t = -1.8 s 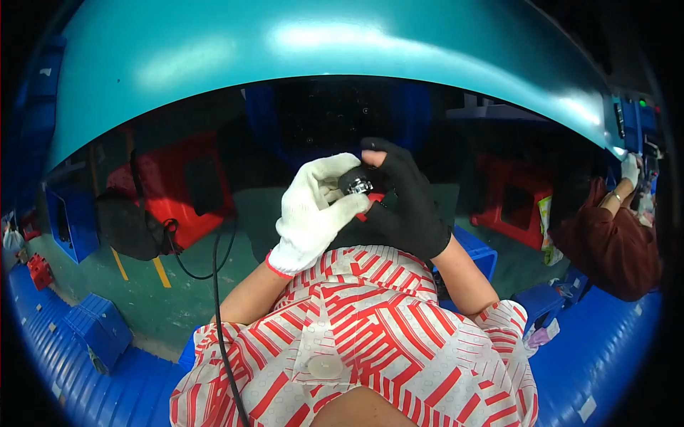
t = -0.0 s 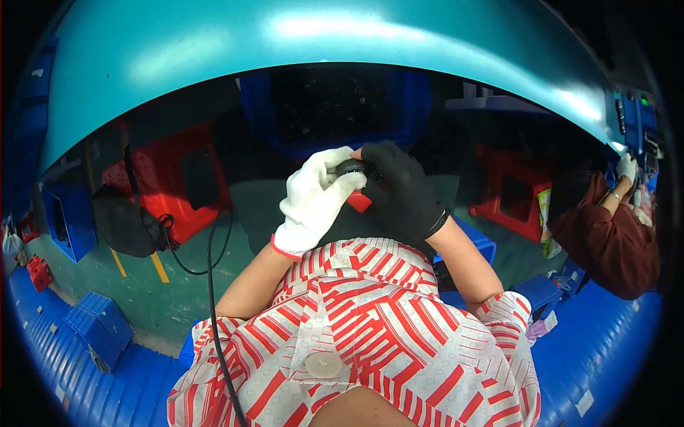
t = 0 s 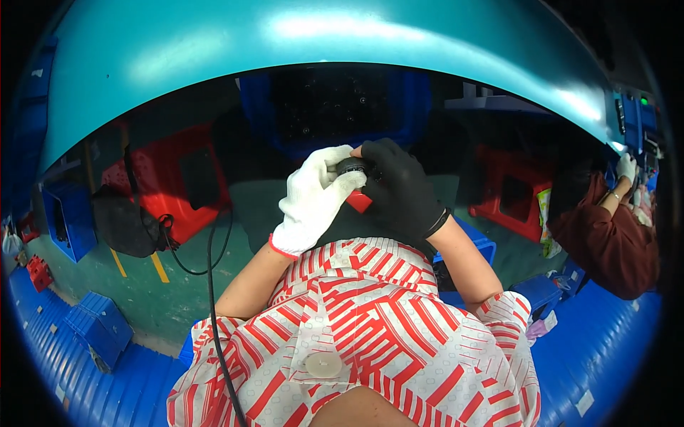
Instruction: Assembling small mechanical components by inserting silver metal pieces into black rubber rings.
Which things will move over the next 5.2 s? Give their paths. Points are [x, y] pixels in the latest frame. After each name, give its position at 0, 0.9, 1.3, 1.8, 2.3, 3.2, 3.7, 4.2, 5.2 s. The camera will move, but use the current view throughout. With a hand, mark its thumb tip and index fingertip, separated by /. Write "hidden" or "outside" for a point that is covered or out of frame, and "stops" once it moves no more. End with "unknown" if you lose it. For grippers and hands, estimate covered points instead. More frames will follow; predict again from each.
right hand: [362, 181]/[360, 155] [361, 186]/[356, 158] [362, 182]/[362, 158] [359, 177]/[360, 151] [355, 190]/[353, 162] stops

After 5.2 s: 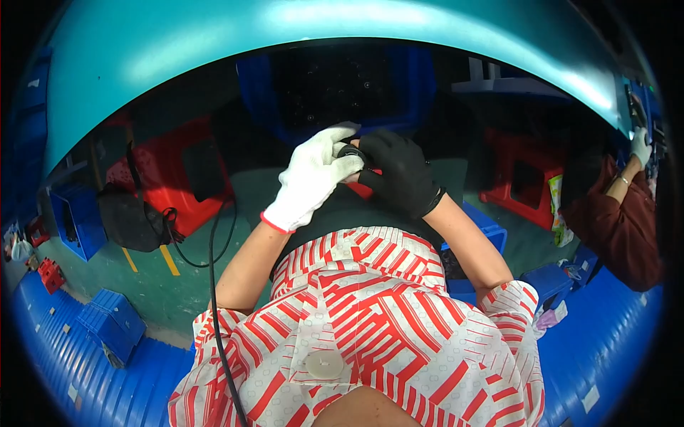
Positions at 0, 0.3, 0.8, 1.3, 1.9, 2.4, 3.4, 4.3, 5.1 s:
left hand: [359, 159]/[351, 130] [364, 164]/[358, 133] [365, 161]/[356, 129] [348, 142]/[357, 127] [365, 176]/[351, 127] [352, 162]/[338, 125] [338, 147]/[350, 136] [333, 144]/[349, 134] [310, 134]/[316, 131]
right hand: [353, 176]/[356, 146] [353, 180]/[358, 148] [349, 177]/[355, 147] [355, 173]/[357, 135] [374, 140]/[349, 157] [357, 158]/[356, 128] [353, 177]/[347, 138] [352, 176]/[353, 139] outside

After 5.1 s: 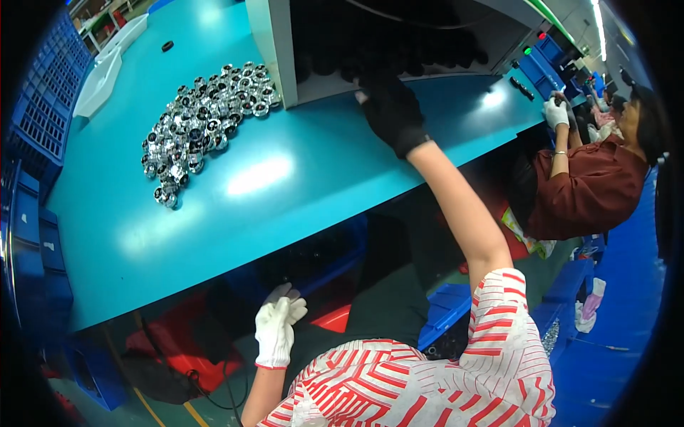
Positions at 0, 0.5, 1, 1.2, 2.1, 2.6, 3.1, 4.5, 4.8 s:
black rubber ring: hidden [326, 254] [312, 302] [307, 303] [297, 305] [290, 308] [289, 306] [301, 302] [305, 310]
silver metal hub: hidden hidden hidden hidden hidden [227, 138] [249, 204] [306, 304] [311, 312]
left hand: [285, 298]/[290, 294] [294, 298]/[300, 283] [303, 310]/[301, 288] [310, 312]/[300, 287] [299, 311]/[298, 286] [292, 312]/[290, 289] [278, 313]/[288, 281] [313, 309]/[298, 282] [318, 313]/[291, 285]
right hand: [363, 101]/[360, 88] [337, 269]/[331, 233] [323, 316]/[312, 288] [323, 315]/[307, 295] [288, 266]/[275, 248] [231, 142]/[223, 129] [257, 208]/[254, 194] [323, 314]/[311, 300] [321, 311]/[307, 295]

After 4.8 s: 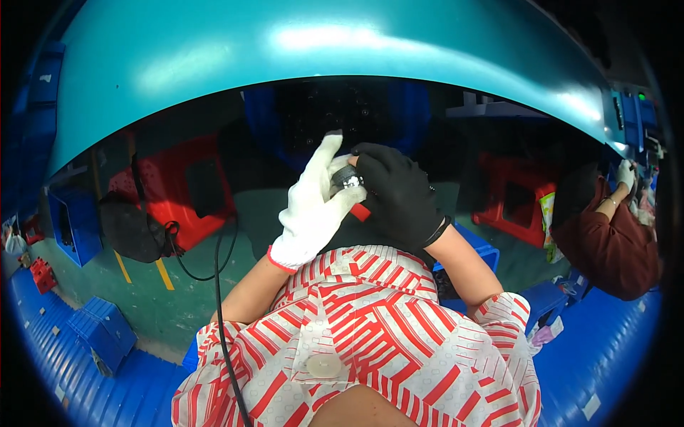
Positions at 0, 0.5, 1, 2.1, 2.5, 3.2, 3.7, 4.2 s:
left hand: [362, 188]/[341, 139] [359, 185]/[349, 155] [359, 181]/[352, 160] [354, 178]/[346, 160] [356, 179]/[349, 153] [350, 175]/[342, 148] [355, 184]/[345, 150] [356, 175]/[344, 145]
right hand: [364, 187]/[359, 160] [357, 184]/[361, 166] [361, 188]/[360, 167] [354, 190]/[352, 168] [352, 195]/[346, 162] [349, 188]/[352, 161] stops

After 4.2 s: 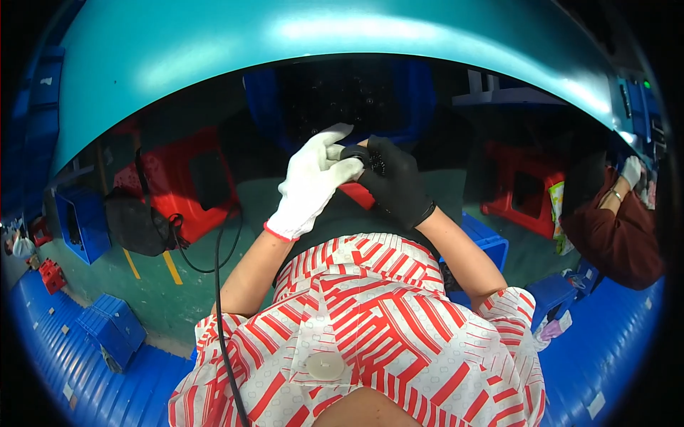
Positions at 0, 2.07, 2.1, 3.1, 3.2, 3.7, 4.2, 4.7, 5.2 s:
black rubber ring: [355, 156] [350, 171] [351, 171] [359, 162] [358, 162] [351, 170] [360, 158] [359, 162] [351, 164]
silver metal hub: hidden [351, 171] [352, 171] [359, 164] [358, 164] [353, 172] [361, 157] [360, 162] [351, 165]
left hand: [357, 162]/[345, 131] [355, 172]/[351, 142] [354, 172]/[350, 141] [350, 164]/[351, 138] [351, 165]/[350, 138] [357, 180]/[351, 139] [346, 163]/[349, 137] [347, 162]/[350, 139] [343, 162]/[349, 145]
right hand: [355, 175]/[358, 150] [356, 188]/[356, 158] [356, 190]/[356, 160] [363, 174]/[358, 148] [367, 168]/[358, 152] [361, 167]/[354, 163] [361, 176]/[364, 145] [359, 180]/[364, 148] [358, 182]/[359, 150]

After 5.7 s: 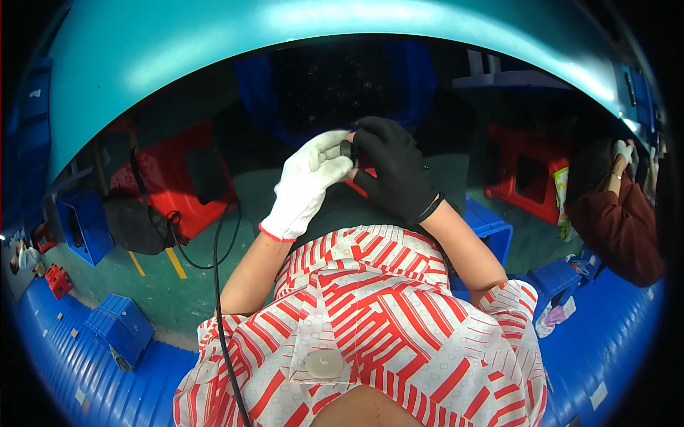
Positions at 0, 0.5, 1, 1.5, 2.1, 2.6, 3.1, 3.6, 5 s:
black rubber ring: hidden hidden hidden hidden outside [362, 155] [353, 164] [350, 148] [317, 138]
left hand: [343, 156]/[347, 133] [337, 150]/[353, 134] [346, 154]/[351, 136] [306, 139]/[318, 128] [317, 141]/[325, 128] [380, 187]/[359, 124] [365, 187]/[347, 132] [338, 155]/[341, 128] [301, 138]/[314, 124]
right hand: [356, 166]/[357, 139] [352, 173]/[353, 136] [351, 176]/[350, 141] [350, 143]/[345, 104] outside [385, 146]/[362, 152] [371, 159]/[351, 162] [355, 169]/[364, 122] outside

